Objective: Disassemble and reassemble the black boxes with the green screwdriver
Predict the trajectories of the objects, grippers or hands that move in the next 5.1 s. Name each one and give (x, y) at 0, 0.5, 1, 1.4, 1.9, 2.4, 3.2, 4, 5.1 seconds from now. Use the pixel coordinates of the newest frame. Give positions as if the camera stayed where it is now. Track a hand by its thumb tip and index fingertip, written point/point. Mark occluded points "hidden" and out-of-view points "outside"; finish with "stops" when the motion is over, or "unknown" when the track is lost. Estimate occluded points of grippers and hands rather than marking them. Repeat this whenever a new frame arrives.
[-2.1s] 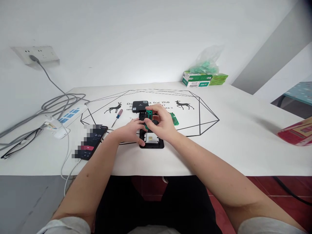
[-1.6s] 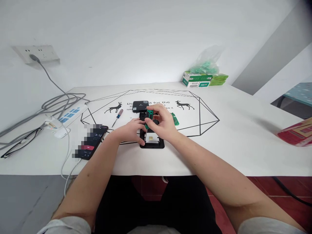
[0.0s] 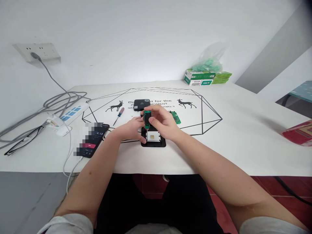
green and black screwdriver: (147, 120) (149, 119) (150, 118) (150, 116) (148, 118) (150, 117) (148, 115) (158, 107) (159, 108)
left hand: (147, 143)/(149, 131) (147, 144)/(148, 132) (147, 144)/(147, 132) (147, 143)/(148, 132) (147, 143)/(148, 131) (146, 143)/(150, 130) (146, 143)/(148, 131) (142, 124)/(141, 126) (147, 145)/(144, 134)
right hand: (149, 118)/(143, 111) (149, 116)/(150, 110) (154, 112)/(146, 109) (146, 119)/(151, 109) (152, 114)/(143, 109) (145, 122)/(148, 110) (145, 121)/(148, 109) (154, 107)/(163, 97) (155, 110)/(157, 100)

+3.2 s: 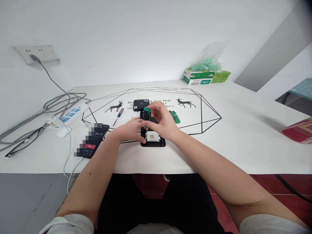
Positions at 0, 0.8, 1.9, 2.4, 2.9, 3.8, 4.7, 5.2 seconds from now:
green and black screwdriver: (147, 116) (157, 107) (158, 108) (156, 110) (159, 115) stops
tiny screw: hidden (141, 124) hidden hidden hidden (133, 118) stops
left hand: (146, 143)/(148, 131) (141, 124)/(141, 126) (147, 145)/(144, 134) stops
right hand: (144, 121)/(147, 109) (153, 108)/(161, 97) (154, 110)/(156, 100) (152, 112)/(154, 104) (150, 110)/(158, 106) (159, 109)/(159, 107) (161, 100)/(155, 104) (162, 100)/(154, 105)

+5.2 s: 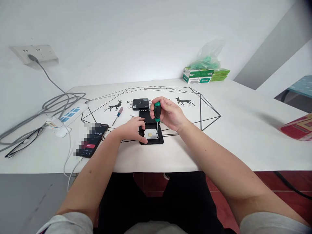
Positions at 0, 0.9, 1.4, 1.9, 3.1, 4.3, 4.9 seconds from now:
left hand: (147, 144)/(143, 133) (147, 144)/(143, 133) (147, 143)/(143, 132) (147, 143)/(143, 132) (148, 138)/(145, 130) (148, 138)/(145, 131) (147, 130)/(145, 132)
right hand: (160, 99)/(154, 103) (160, 99)/(154, 103) (161, 98)/(154, 101) (157, 101)/(153, 101) (153, 105)/(156, 98) (153, 106)/(153, 100) (156, 102)/(156, 95)

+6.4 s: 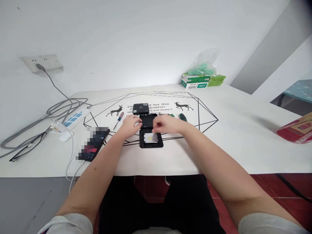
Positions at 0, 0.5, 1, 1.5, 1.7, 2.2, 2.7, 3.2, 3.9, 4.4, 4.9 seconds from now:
green circuit board: (170, 116) (170, 116) (170, 116) (164, 120) (165, 116) (158, 108) (144, 120) (144, 121) (150, 121) stops
silver metal plate with yellow pad: (151, 138) (151, 132) (170, 135) (168, 136) stops
left hand: (140, 123)/(142, 122) (141, 124)/(142, 125) (140, 125)/(142, 126) (140, 124)/(141, 123) (139, 124)/(140, 118) (139, 123)/(140, 118) (145, 127)/(141, 116) (144, 127)/(143, 120) stops
right hand: (154, 131)/(155, 130) (154, 137)/(151, 132) (167, 136)/(165, 129) (170, 127)/(171, 126) (167, 118)/(168, 118) (162, 103)/(167, 107) (150, 124)/(153, 125) (149, 125)/(151, 126) (152, 127)/(159, 126) (152, 127)/(162, 126) (152, 127)/(164, 124)

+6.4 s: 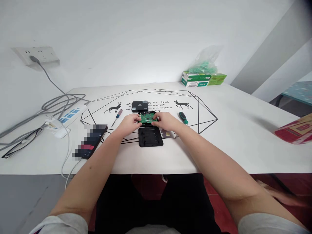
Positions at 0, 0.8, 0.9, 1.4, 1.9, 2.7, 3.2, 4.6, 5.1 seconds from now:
green and black screwdriver: (183, 118) (183, 118) (183, 118) (183, 118) (183, 118) (183, 118) (183, 118) (174, 111) (160, 107)
silver metal plate with yellow pad: (168, 135) (168, 135) (168, 135) (167, 134) (165, 132) (148, 136) stops
left hand: (141, 124)/(142, 122) (140, 123)/(143, 125) (140, 123)/(143, 126) (144, 139)/(143, 121) (143, 139)/(143, 120) (143, 140)/(144, 122) (143, 139)/(144, 130) (128, 123)/(129, 124) (137, 120)/(136, 123)
right hand: (153, 123)/(154, 121) (153, 124)/(154, 123) (153, 124)/(154, 125) (169, 140)/(168, 129) (169, 139)/(167, 128) (150, 143)/(151, 136) (148, 143)/(150, 136) (168, 108)/(173, 110) (161, 98)/(164, 104)

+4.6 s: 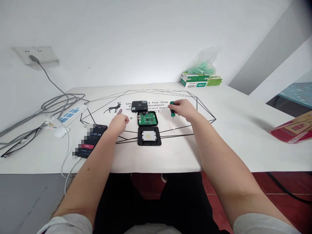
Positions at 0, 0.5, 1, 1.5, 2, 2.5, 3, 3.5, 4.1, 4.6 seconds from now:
green and black screwdriver: (173, 111) (160, 107) (157, 107) (157, 107) (149, 110) (146, 112) (146, 112) (149, 112) stops
tiny screw: hidden hidden (145, 123) (145, 124) (144, 130) hidden hidden hidden hidden hidden
left hand: (127, 123)/(129, 124) (137, 119)/(136, 123) (143, 125)/(143, 126) (142, 126)/(143, 128) (143, 129)/(142, 133) (142, 132)/(142, 134) (129, 121)/(132, 120) (126, 121)/(129, 118) (131, 121)/(131, 118) (133, 121)/(132, 117)
right hand: (167, 108)/(172, 110) (160, 98)/(163, 104) (160, 99)/(160, 100) (159, 101)/(159, 99) (149, 112)/(145, 100) (142, 115)/(140, 103) (146, 112)/(143, 105) (148, 111)/(149, 105) (146, 113)/(145, 105) (153, 109)/(146, 103)

